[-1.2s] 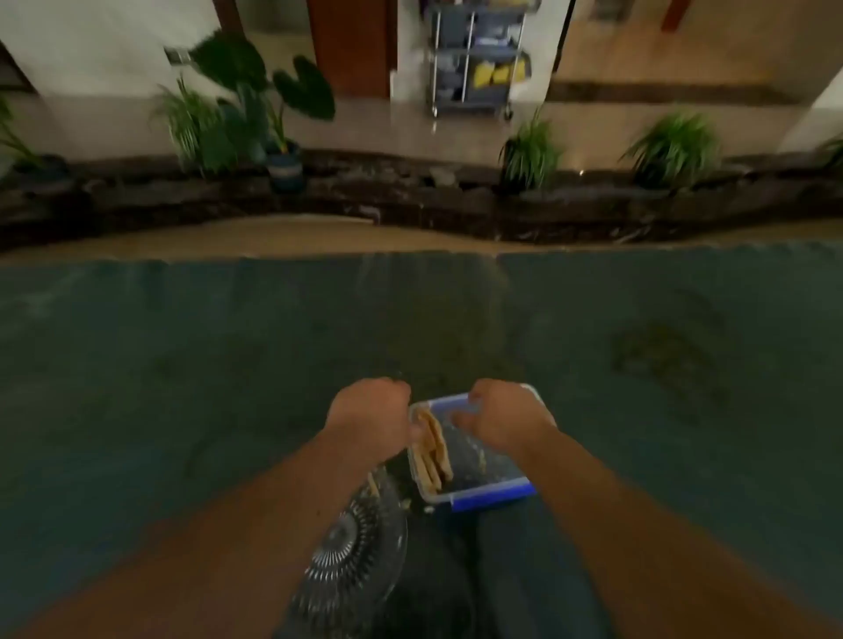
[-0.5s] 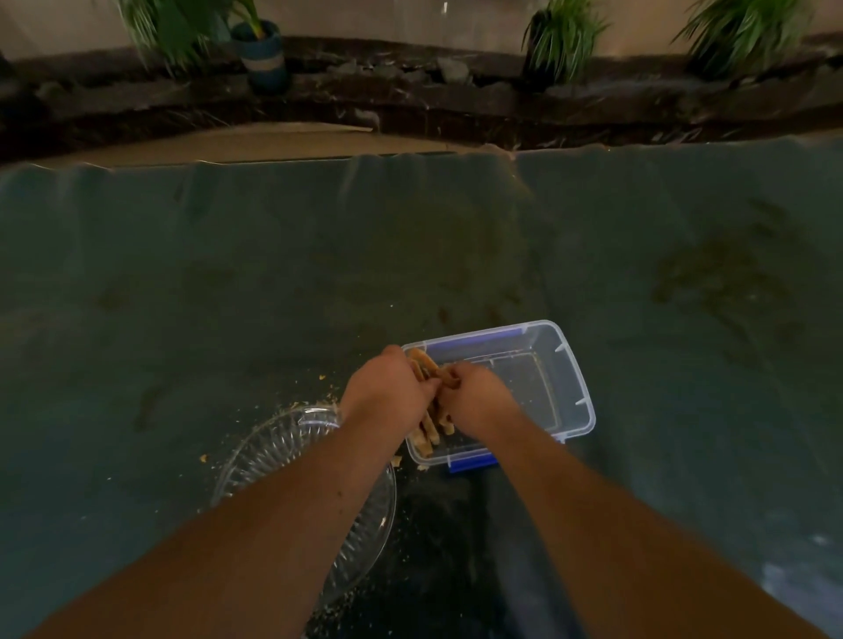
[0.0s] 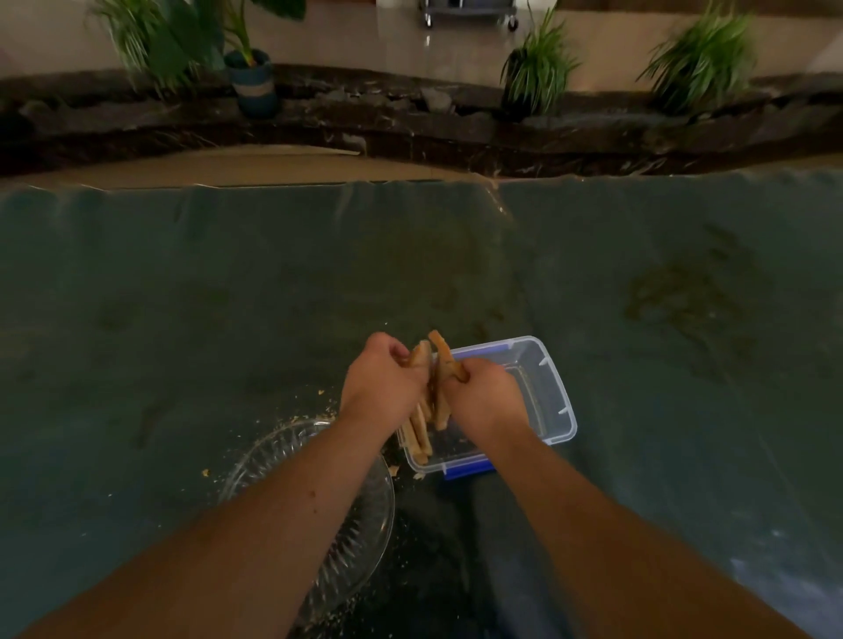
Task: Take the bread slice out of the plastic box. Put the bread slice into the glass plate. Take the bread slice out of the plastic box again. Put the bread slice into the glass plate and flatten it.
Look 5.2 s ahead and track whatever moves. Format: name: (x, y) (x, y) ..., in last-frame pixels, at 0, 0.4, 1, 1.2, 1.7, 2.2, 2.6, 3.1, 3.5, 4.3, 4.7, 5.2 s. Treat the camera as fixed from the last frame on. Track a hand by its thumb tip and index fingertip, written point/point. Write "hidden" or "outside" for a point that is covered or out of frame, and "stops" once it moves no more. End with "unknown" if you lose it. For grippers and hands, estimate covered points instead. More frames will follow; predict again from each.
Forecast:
bread slice with rounded edge: (420, 369) (280, 419) (272, 479) (274, 477) (270, 471) (270, 471) (270, 471) (270, 471) (270, 471) (266, 475) (264, 459) (262, 463)
bread slice with pointed corner: (441, 377) (321, 414) (333, 466) (336, 465) (350, 470) (350, 470) (350, 470) (350, 470) (350, 470) (332, 457) (336, 443) (341, 445)
square bread slice: (411, 439) (411, 439) (411, 439) (411, 439) (411, 429) (417, 419) (401, 409) (276, 466) (267, 520) (265, 573) (265, 573) (269, 548)
ragged bread slice: (421, 432) (421, 432) (421, 432) (421, 432) (421, 422) (436, 412) (435, 407) (332, 466) (329, 512) (329, 559) (329, 559) (327, 528)
left hand: (425, 355)/(409, 354) (255, 411)/(241, 396) (278, 513)/(287, 479) (285, 505)/(285, 477) (413, 389)/(393, 414) (414, 416)/(397, 410) (392, 411)/(388, 403) (266, 457)/(261, 428) (274, 515)/(261, 466) (293, 527)/(282, 500) (296, 501)/(287, 477) (295, 558)/(293, 504)
right hand: (448, 372)/(445, 393) (341, 408)/(334, 406) (334, 509)/(330, 473) (328, 509)/(328, 469) (409, 398)/(409, 413) (432, 399)/(438, 408) (430, 386)/(435, 400) (347, 441)/(353, 449) (341, 499)/(353, 456) (327, 512)/(335, 500) (328, 497)/(327, 473) (336, 549)/(334, 511)

